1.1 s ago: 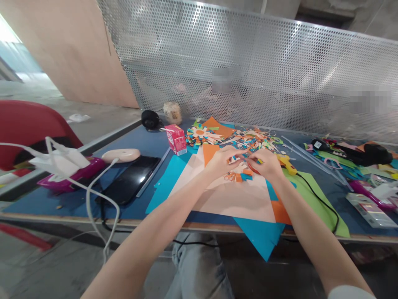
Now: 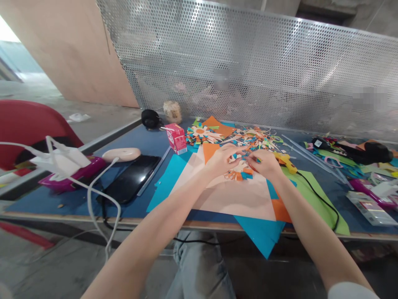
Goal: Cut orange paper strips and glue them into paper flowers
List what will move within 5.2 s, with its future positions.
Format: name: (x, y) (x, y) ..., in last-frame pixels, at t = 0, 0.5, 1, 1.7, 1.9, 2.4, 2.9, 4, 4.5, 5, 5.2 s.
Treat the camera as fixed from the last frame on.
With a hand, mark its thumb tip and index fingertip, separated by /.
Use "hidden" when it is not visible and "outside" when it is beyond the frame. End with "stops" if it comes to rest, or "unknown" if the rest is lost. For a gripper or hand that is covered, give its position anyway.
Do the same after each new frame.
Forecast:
peach paper flower with blue center: (239, 164) (238, 164) (238, 164) (237, 166) (237, 167) (238, 165) (239, 165) (244, 165) (242, 158) (241, 161) (245, 155)
left hand: (239, 159)/(247, 150) (241, 159)/(248, 148) (243, 160)/(252, 146) (246, 162)/(247, 140) (247, 162)/(248, 142) (245, 157)/(245, 137) (242, 160)/(245, 149) (240, 174)/(250, 159) (236, 148)/(234, 138) (235, 144)/(237, 137) (231, 139)/(234, 134)
right hand: (246, 158)/(249, 164) (246, 158)/(247, 164) (246, 158)/(246, 166) (243, 162)/(245, 169) (243, 162)/(244, 168) (245, 160)/(245, 168) (247, 160)/(248, 167) (250, 158)/(247, 158) (247, 157)/(251, 144) (247, 155)/(249, 151) (253, 152)/(253, 152)

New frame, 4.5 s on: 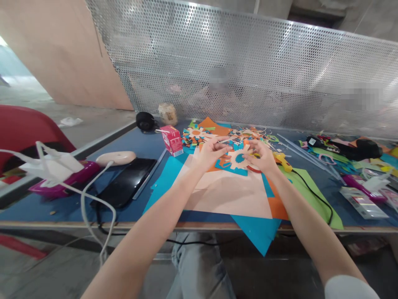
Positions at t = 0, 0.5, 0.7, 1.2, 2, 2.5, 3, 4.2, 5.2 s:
peach paper flower with blue center: (238, 158) (237, 161) (240, 155) (248, 150) (249, 150) (247, 146) (250, 146) (248, 146) (249, 151)
left hand: (231, 148)/(229, 139) (231, 144)/(232, 137) (226, 140)/(229, 134) (231, 153)/(231, 146) (228, 158)/(236, 149) (227, 151)/(233, 148) (236, 157)/(241, 149) (234, 158)/(243, 143) (224, 146)/(222, 126)
right hand: (243, 156)/(246, 144) (242, 155)/(245, 151) (248, 152)/(248, 152) (240, 168)/(238, 167) (241, 166)/(239, 166) (242, 162)/(236, 160) (250, 155)/(244, 151) (247, 157)/(241, 154) (250, 149)/(252, 137)

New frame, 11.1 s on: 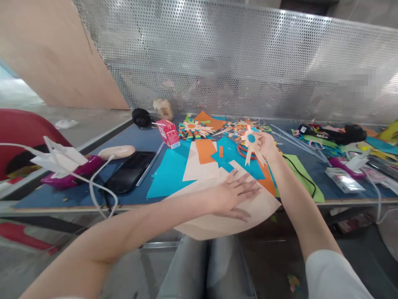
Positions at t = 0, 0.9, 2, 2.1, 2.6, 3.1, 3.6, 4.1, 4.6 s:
peach paper flower with blue center: hidden (239, 134) (200, 144) stops
yellow hot glue gun: hidden (258, 141) (258, 141) (258, 141) (266, 139) (255, 120) (244, 127) stops
large peach paper sheet: (218, 206) (214, 182) stops
orange paper strip: (221, 152) (221, 152) (221, 152) (221, 152) (226, 149) (225, 141) (221, 138) stops
left hand: (248, 222)/(261, 191) (234, 143)/(225, 126) unknown

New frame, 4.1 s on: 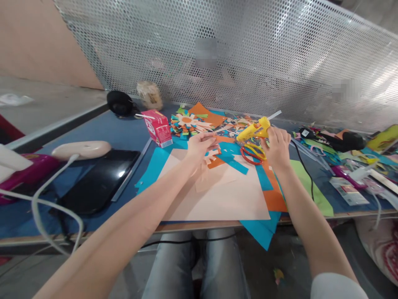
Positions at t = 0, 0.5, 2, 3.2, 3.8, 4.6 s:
peach paper flower with blue center: (210, 155) (210, 155) hidden (204, 152) (212, 145) (220, 140)
yellow hot glue gun: (255, 130) (254, 130) (267, 137) (276, 151) stops
orange paper strip: (226, 140) (224, 139) (232, 146) (239, 137) (244, 135) (232, 143)
left hand: (216, 139)/(216, 135) (215, 138)/(215, 135) (225, 140)/(228, 138) (210, 153)/(200, 145) (213, 139)/(206, 120) (220, 138)/(216, 140)
right hand: (262, 139)/(263, 128) (262, 138)/(263, 128) (259, 136)/(261, 134) (240, 136)/(240, 138) (246, 132)/(246, 134) (233, 144)/(234, 143)

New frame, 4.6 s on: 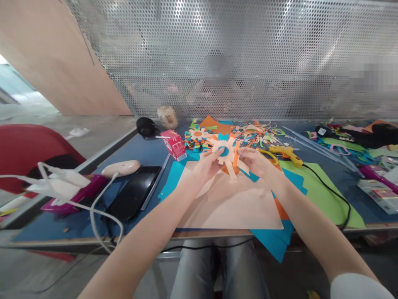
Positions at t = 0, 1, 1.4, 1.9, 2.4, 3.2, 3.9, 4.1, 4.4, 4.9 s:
orange paper strip: (238, 152) (245, 143) (244, 143) (245, 147) stops
left hand: (226, 148)/(223, 150) (222, 149)/(213, 153) (222, 149)/(212, 150) (222, 148)/(214, 151) (223, 150)/(214, 153) (225, 150)/(216, 149) (227, 150)/(215, 152) (225, 149)/(214, 147) (227, 150)/(218, 146) (224, 149)/(213, 148)
right hand: (238, 153)/(240, 152) (241, 146)/(242, 143) (242, 144)/(243, 143) (240, 147)/(240, 146) (240, 147)/(240, 146) (237, 149)/(238, 146) (236, 152)/(238, 145) (235, 151)/(238, 144) (234, 152)/(238, 143) (236, 151)/(241, 141)

